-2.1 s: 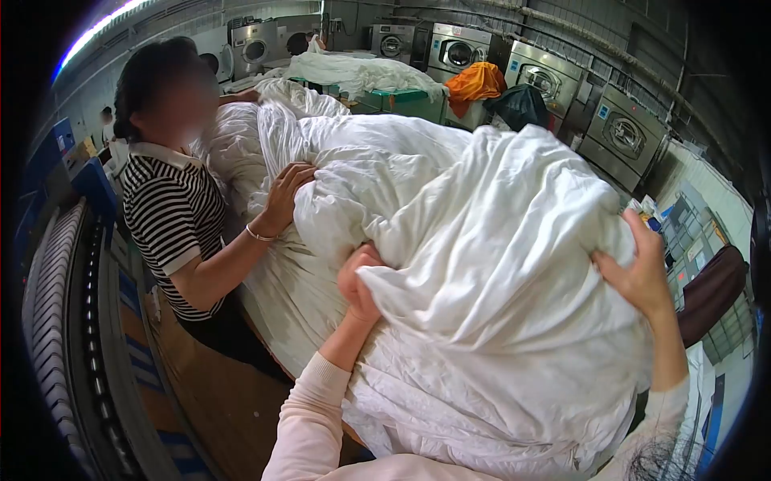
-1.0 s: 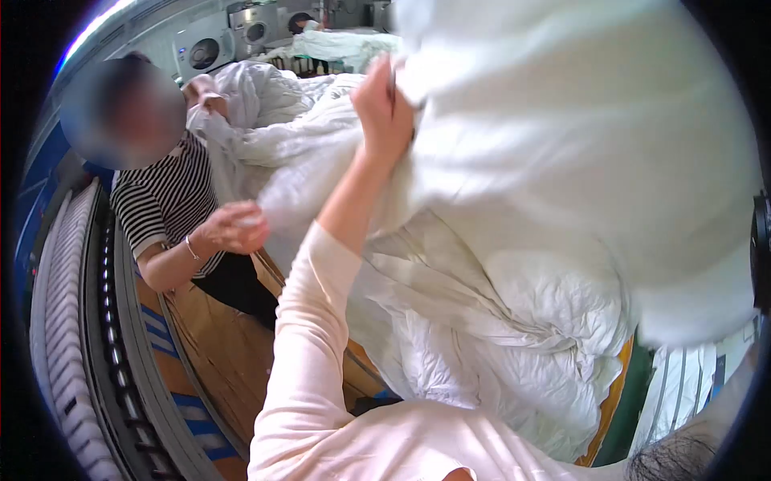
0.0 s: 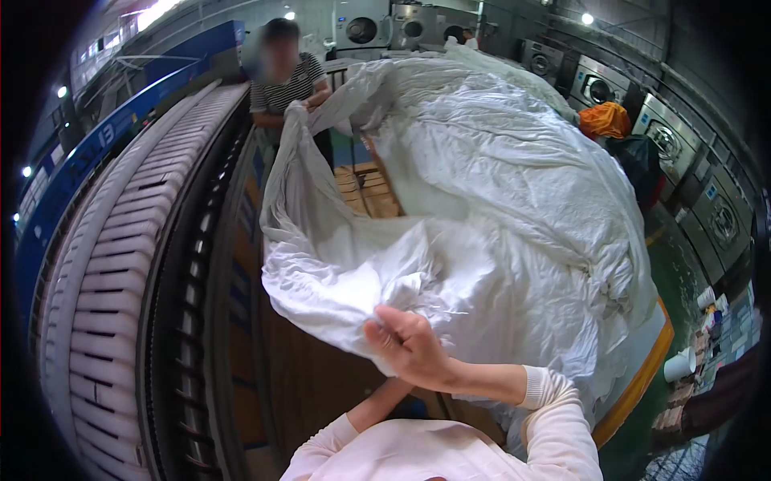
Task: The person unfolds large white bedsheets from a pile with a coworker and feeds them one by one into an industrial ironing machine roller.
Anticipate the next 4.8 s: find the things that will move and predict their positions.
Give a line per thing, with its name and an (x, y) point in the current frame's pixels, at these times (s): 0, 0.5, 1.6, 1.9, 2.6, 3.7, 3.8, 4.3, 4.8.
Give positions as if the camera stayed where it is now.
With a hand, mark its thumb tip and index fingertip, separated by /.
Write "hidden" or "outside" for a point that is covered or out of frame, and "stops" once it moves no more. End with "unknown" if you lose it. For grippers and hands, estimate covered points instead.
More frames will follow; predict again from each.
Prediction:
white bedsheet: (343, 259) (252, 276) (345, 262) (368, 277) (345, 226) (366, 268) (351, 284) (313, 373) (287, 404)
left hand: (440, 359)/(423, 325) (251, 398)/(254, 387) (306, 393)/(291, 371) (332, 389)/(321, 364) (321, 335)/(331, 316) (346, 366)/(356, 351) (346, 379)/(354, 363) (303, 448)/(294, 438) (309, 479)/(291, 472)
right hand: (365, 328)/(379, 337) (414, 300)/(416, 268) (581, 220)/(600, 202) (583, 226)/(601, 207) (573, 231)/(591, 210) (386, 406)/(372, 410) (389, 427)/(381, 433) (373, 438)/(373, 429) (331, 428)/(320, 434)

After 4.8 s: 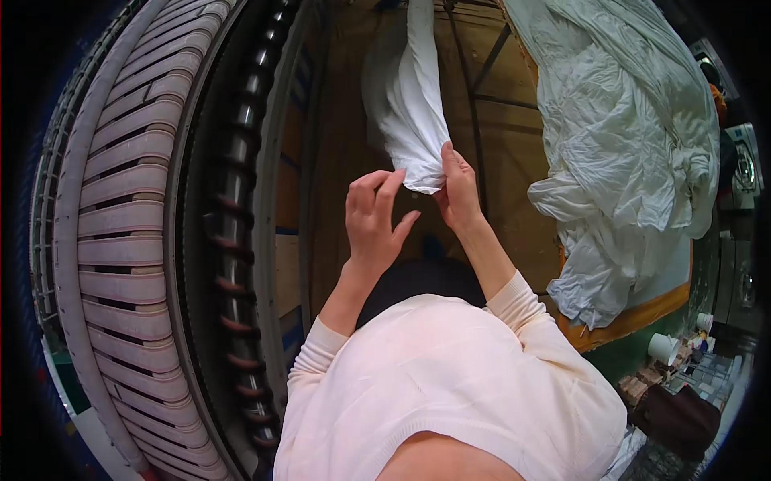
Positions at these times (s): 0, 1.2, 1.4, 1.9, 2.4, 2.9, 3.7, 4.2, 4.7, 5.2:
white bedsheet: (407, 102) outside outside (510, 44) (507, 66) (522, 79) (519, 73) (492, 62) (489, 57) (467, 20)
left hand: (407, 204)/(400, 176) outside unknown
right hand: (452, 143)/(434, 150) (455, 83)/(483, 59) (447, 63)/(455, 58) (613, 47)/(610, 31) (590, 131)/(592, 127) (587, 134)/(591, 130) (584, 133)/(590, 128) (587, 128)/(590, 128) (583, 131)/(587, 127) (579, 128)/(581, 127)

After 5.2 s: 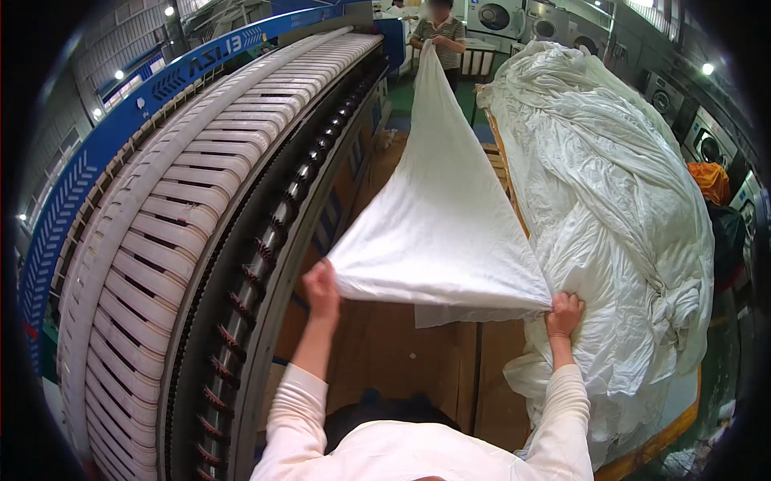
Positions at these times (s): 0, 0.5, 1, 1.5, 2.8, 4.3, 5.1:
white bedsheet: (434, 216) (288, 217) (255, 238) (292, 244) (237, 247) (240, 293) (235, 295)
left hand: (329, 263)/(333, 282) (111, 224)/(119, 241) (114, 244)/(119, 263) unknown
right hand: (550, 306)/(552, 305) (372, 328)/(380, 329) (340, 339)/(350, 348) (367, 345)/(371, 360) (268, 401)/(268, 397) (446, 399)/(447, 402) (343, 453)/(334, 442)

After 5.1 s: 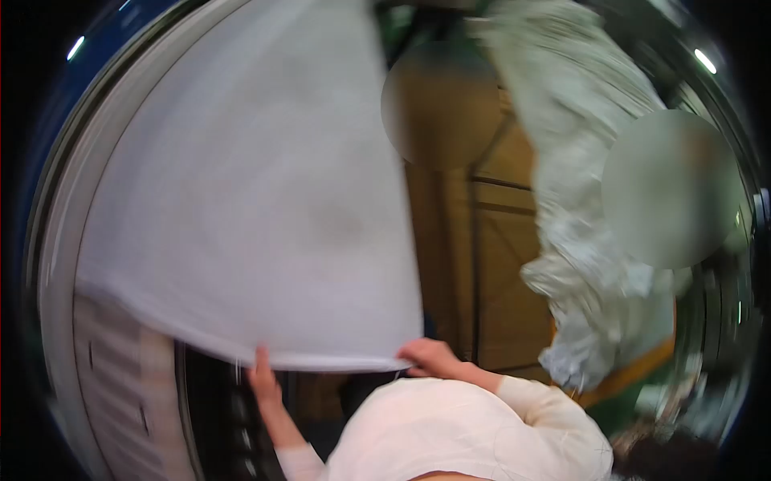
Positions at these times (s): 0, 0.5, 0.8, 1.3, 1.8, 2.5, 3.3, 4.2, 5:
white bedsheet: (265, 198) (301, 76) stops
white bedsheet: hidden (614, 159) (614, 159) (614, 159) (614, 159) (614, 159) (604, 125) (603, 128) (596, 111)
white bedsheet: hidden (702, 197) (689, 181) (720, 131) (722, 184) (700, 192) hidden hidden hidden
left hand: (259, 348)/(258, 339) (285, 280)/(276, 282) (365, 230)/(353, 234) (393, 226)/(382, 228) (382, 227)/(373, 230) (540, 145)/(538, 152) (621, 147)/(617, 153) (620, 172)/(621, 166) (598, 104)/(595, 95)
right hand: (410, 367)/(401, 355) (620, 225)/(629, 218) (690, 250)/(692, 258) unknown

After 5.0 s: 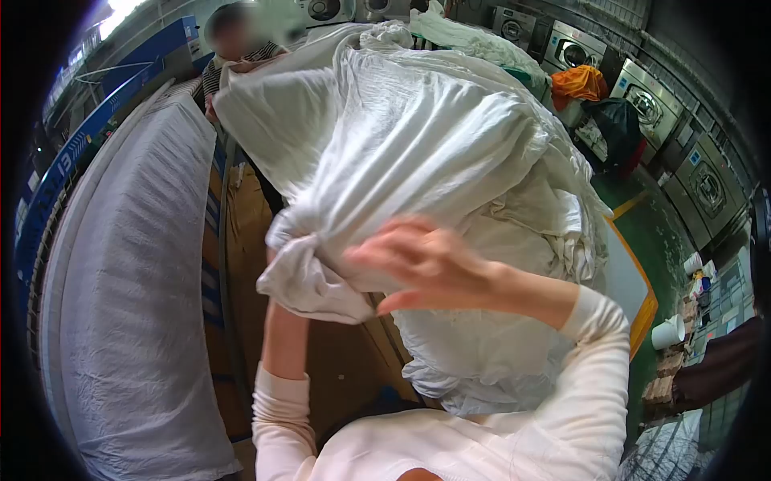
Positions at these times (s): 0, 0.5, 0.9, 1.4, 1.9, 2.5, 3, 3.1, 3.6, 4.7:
white bedsheet: (392, 162) (364, 181) (350, 170) (360, 184) (313, 213) (287, 234) (239, 286) (260, 284) (295, 260) (196, 319)
left hand: (302, 227)/(304, 205) (284, 263)/(289, 254) (216, 299)/(216, 269) (296, 354)/(233, 311) (107, 293)/(111, 275) (145, 317)/(152, 309) unknown
right hand: (391, 299)/(368, 250) (518, 170)/(541, 111) outside (240, 307)/(241, 292) (480, 246)/(508, 191) (246, 275)/(235, 241) unknown

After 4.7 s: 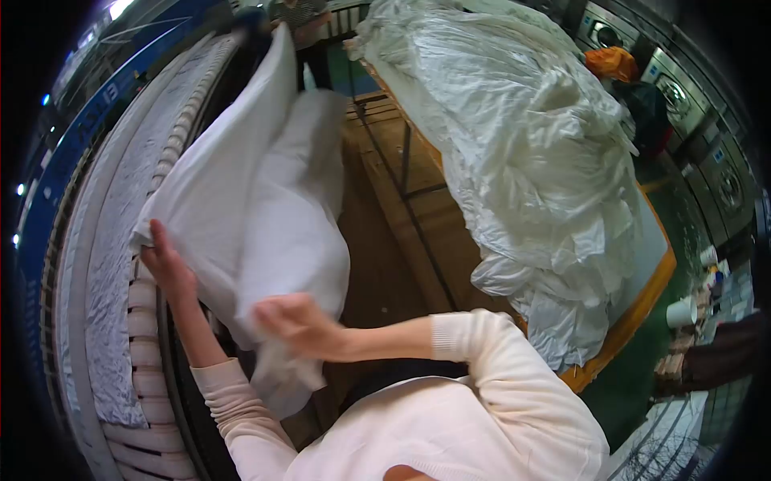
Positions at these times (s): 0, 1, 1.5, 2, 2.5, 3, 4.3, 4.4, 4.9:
white bedsheet: (265, 210) (335, 249) (349, 244) (321, 219) (206, 298) (149, 347) (185, 281) (182, 276) (191, 275)
left hand: (156, 223)/(159, 226) (342, 320)/(346, 312) (321, 294)/(326, 292) (391, 217)/(387, 228) (143, 365)/(152, 378) (108, 409)/(110, 413) (112, 400)/(99, 399) (116, 407)/(102, 405) (213, 414)/(207, 417)
right hand: (267, 308)/(277, 324) (412, 271)/(399, 261) (402, 288)/(406, 269) (344, 325)/(353, 286) (329, 365)/(331, 342) (227, 420)/(221, 416) (336, 365)/(346, 363) (341, 366)/(351, 364) (351, 363)/(361, 359)

